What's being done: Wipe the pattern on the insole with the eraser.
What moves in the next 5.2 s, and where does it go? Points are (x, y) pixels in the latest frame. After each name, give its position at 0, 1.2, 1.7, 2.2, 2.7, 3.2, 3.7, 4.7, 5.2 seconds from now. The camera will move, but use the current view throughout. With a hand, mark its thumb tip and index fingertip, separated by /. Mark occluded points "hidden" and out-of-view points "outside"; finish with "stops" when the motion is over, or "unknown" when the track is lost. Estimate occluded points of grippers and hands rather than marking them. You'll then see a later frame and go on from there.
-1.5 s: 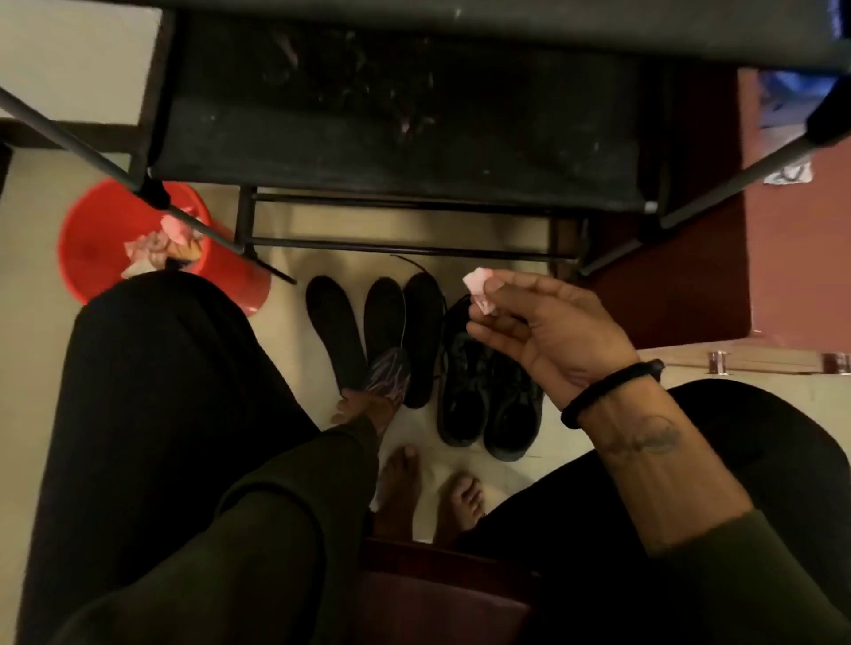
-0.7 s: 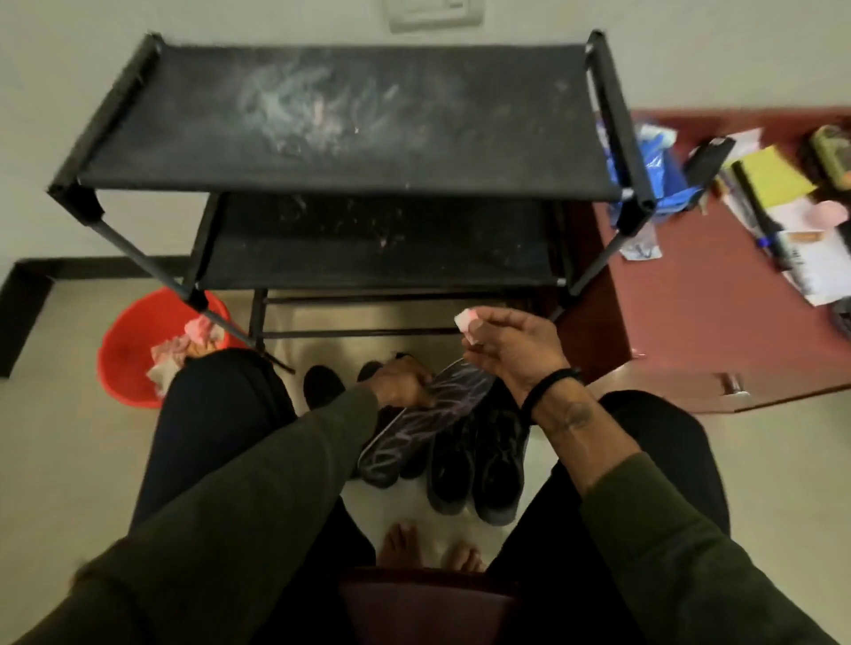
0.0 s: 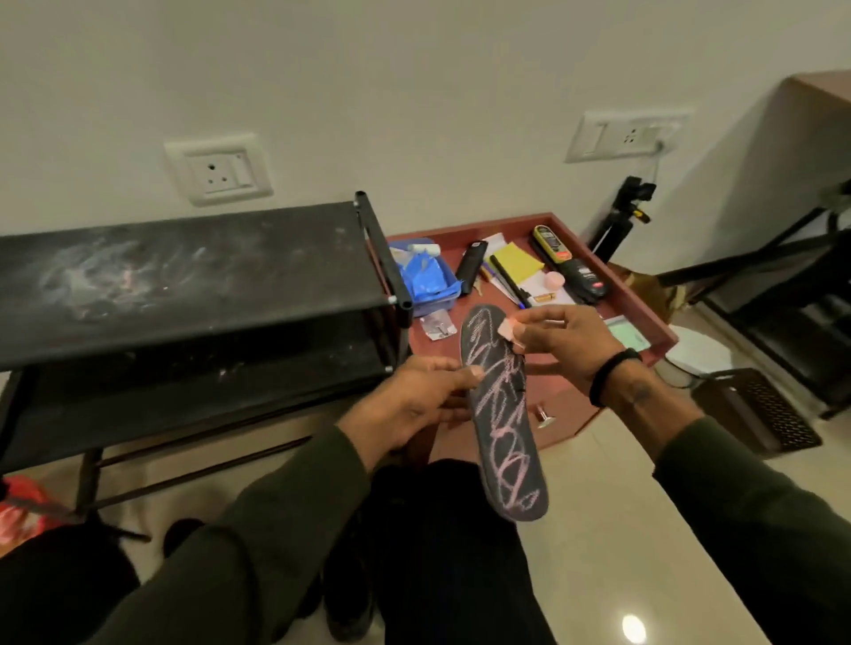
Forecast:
black insole with erasable pink scribbles: (501, 412) (494, 371) (491, 371) stops
small pink eraser wad: (509, 331) hidden (489, 344) hidden hidden hidden hidden hidden hidden
left hand: (483, 377)/(484, 379) (482, 359)/(471, 333) (475, 347)/(471, 331) (478, 351)/(471, 332) (479, 349)/(472, 340) (478, 349)/(470, 337) (474, 348)/(465, 347) stops
right hand: (514, 334)/(513, 325) (493, 313)/(493, 316) (492, 347)/(491, 343) (495, 308)/(494, 304) (486, 354)/(485, 354) (482, 299)/(480, 299) (483, 347)/(477, 348) (476, 340)/(472, 344) (482, 351)/(474, 355)

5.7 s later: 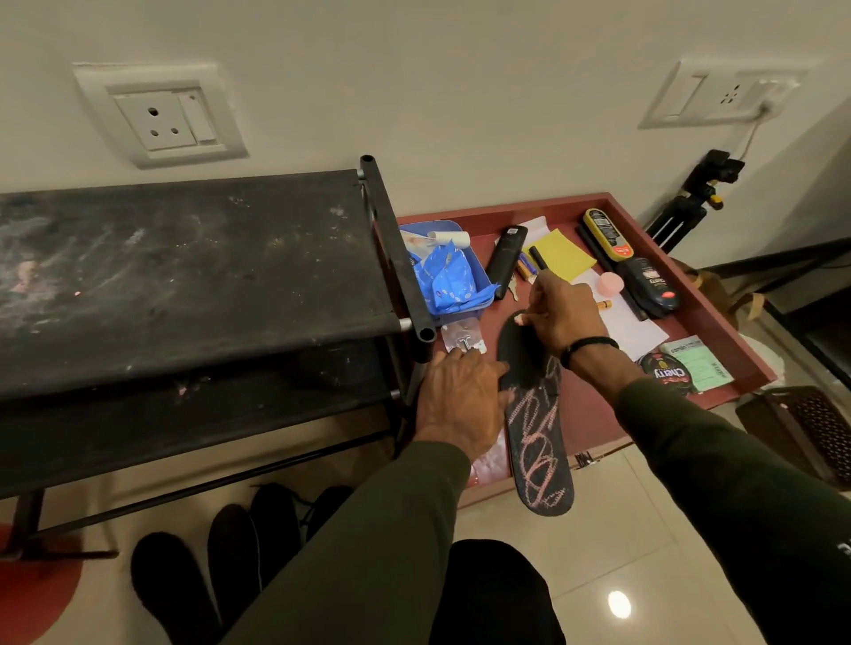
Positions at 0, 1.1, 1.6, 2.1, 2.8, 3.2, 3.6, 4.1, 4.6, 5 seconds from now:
black insole with erasable pink scribbles: (533, 414) (532, 409) (528, 409) (533, 409) (533, 413) (525, 412) (527, 408) (516, 401) (529, 397) (530, 404)
small pink eraser wad: (520, 319) (544, 327) (528, 391) (530, 333) hidden hidden hidden hidden (514, 439) (535, 377)
left hand: (516, 383)/(506, 354) (513, 383)/(501, 352) (514, 382)/(501, 354) (515, 382)/(501, 351) (493, 377)/(501, 370) (497, 375)/(504, 353) (490, 377)/(505, 362) (491, 373)/(500, 356) (509, 375)/(500, 345) (510, 377)/(499, 346)
right hand: (523, 317)/(534, 305) (553, 326)/(544, 322) (535, 415)/(526, 391) (534, 332)/(536, 326) (514, 351)/(505, 347) (525, 415)/(520, 409) (522, 362)/(515, 361) (511, 381)/(507, 386) (523, 476)/(518, 451) (543, 378)/(539, 369)

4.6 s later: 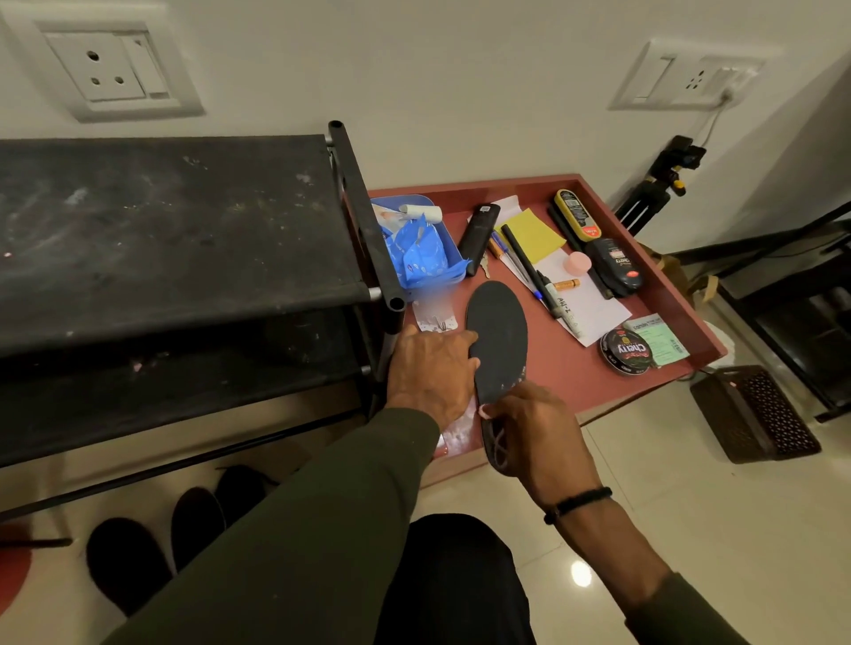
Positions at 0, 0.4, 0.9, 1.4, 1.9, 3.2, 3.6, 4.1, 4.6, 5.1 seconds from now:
black insole with erasable pink scribbles: (499, 370) (500, 376) (500, 374) (502, 376) (498, 376) (493, 336) (497, 336) (496, 336) (489, 332) (497, 333)
small pink eraser wad: (484, 411) (505, 351) (513, 361) (503, 353) (493, 345) (498, 349) (498, 384) (496, 414) (488, 350) (480, 411)
right hand: (492, 447)/(487, 423) (513, 352)/(509, 344) (525, 362)/(516, 354) (503, 324)/(503, 322) (501, 341)/(505, 338) (500, 352)/(516, 340) (509, 380)/(521, 376) (506, 412)/(516, 407) (504, 350)/(504, 341) (500, 410)/(497, 407)

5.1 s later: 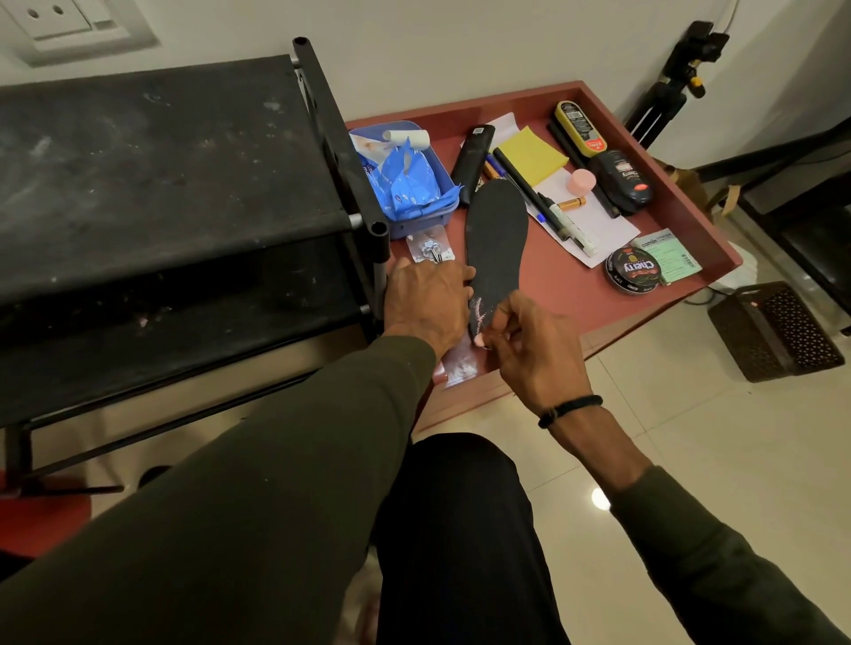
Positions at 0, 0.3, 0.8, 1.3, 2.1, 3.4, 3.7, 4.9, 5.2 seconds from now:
small pink eraser wad: (480, 339) (470, 296) (480, 318) (491, 341) (497, 227) (464, 234) (467, 269) (525, 335) (530, 293)
left hand: (469, 279)/(467, 261) (463, 278)/(467, 266) (462, 286)/(467, 258) (476, 279)/(465, 257) (470, 276)/(466, 258) (469, 276)/(468, 262) (460, 276)/(462, 256) (466, 275)/(464, 257) (473, 279)/(463, 282)
right hand: (501, 337)/(496, 333) (493, 293)/(487, 284) (485, 326)/(482, 319) (504, 340)/(514, 337) (499, 226)/(513, 213) (474, 237)/(481, 226) (484, 262)/(483, 263) (527, 332)/(553, 333) (528, 291)/(559, 300)

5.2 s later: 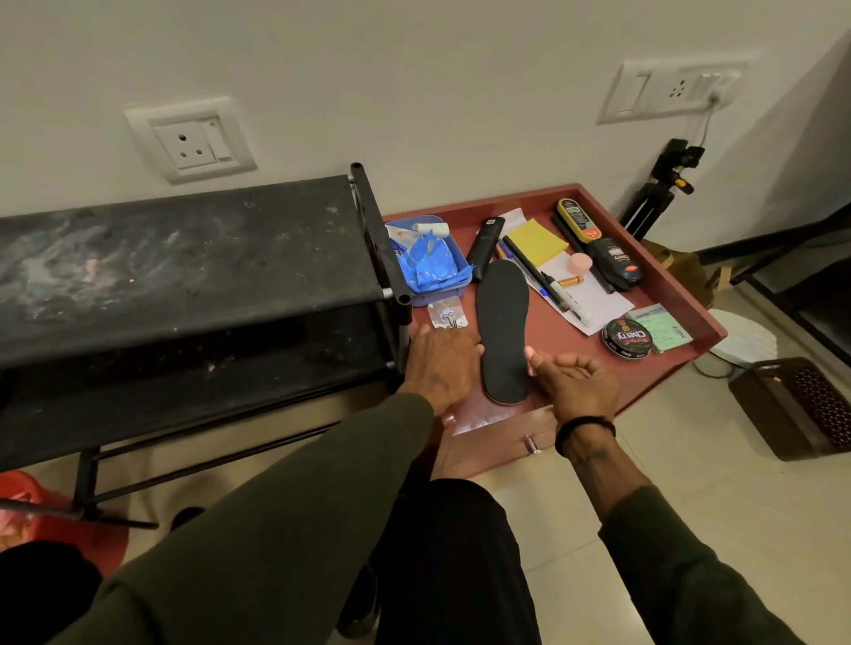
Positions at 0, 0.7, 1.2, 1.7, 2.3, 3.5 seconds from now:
black insole with erasable pink scribbles: (503, 331) (490, 354) (380, 509) (117, 521) (44, 636) outside
small pink eraser wad: (529, 354) (538, 366) (387, 500) (93, 495) outside outside
left hand: (481, 341)/(473, 343) (467, 370)/(473, 371) (321, 621)/(338, 596) (3, 563)/(3, 562) outside outside/(69, 643)
right hand: (527, 352)/(555, 361) (543, 379)/(552, 361) (403, 504)/(406, 486) (98, 507)/(113, 468) outside outside

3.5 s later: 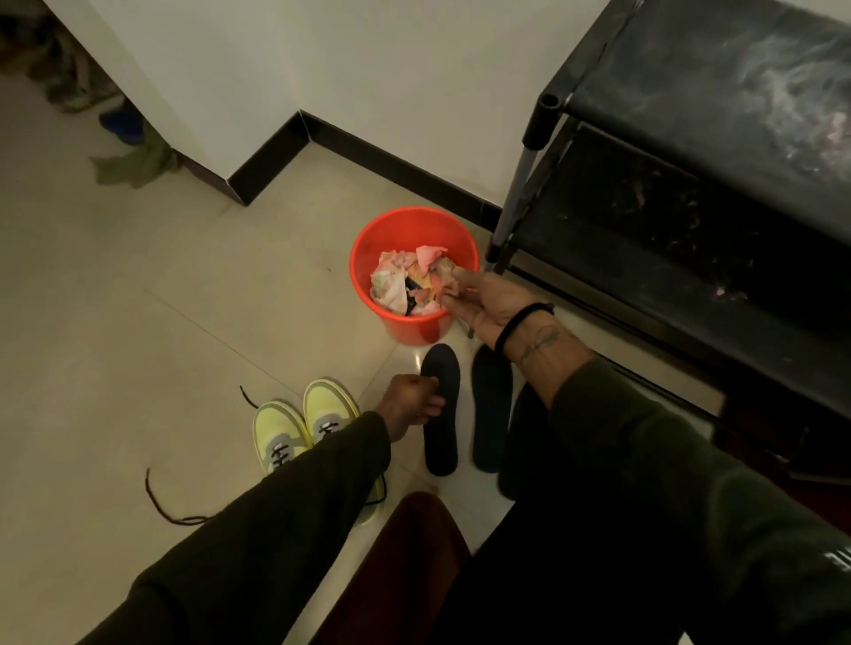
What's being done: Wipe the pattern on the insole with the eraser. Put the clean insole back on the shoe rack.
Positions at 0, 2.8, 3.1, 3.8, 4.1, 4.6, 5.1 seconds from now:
black insole with erasable pink scribbles: (441, 408) (463, 380) hidden hidden hidden hidden hidden
plain black insole: (523, 439) hidden (604, 385) (778, 511) outside outside outside
plain black insole: hidden (594, 422) (667, 434) outside outside outside outside
right hand: (448, 281)/(452, 278) (593, 459)/(597, 449) (653, 446)/(663, 443) outside outside outside outside

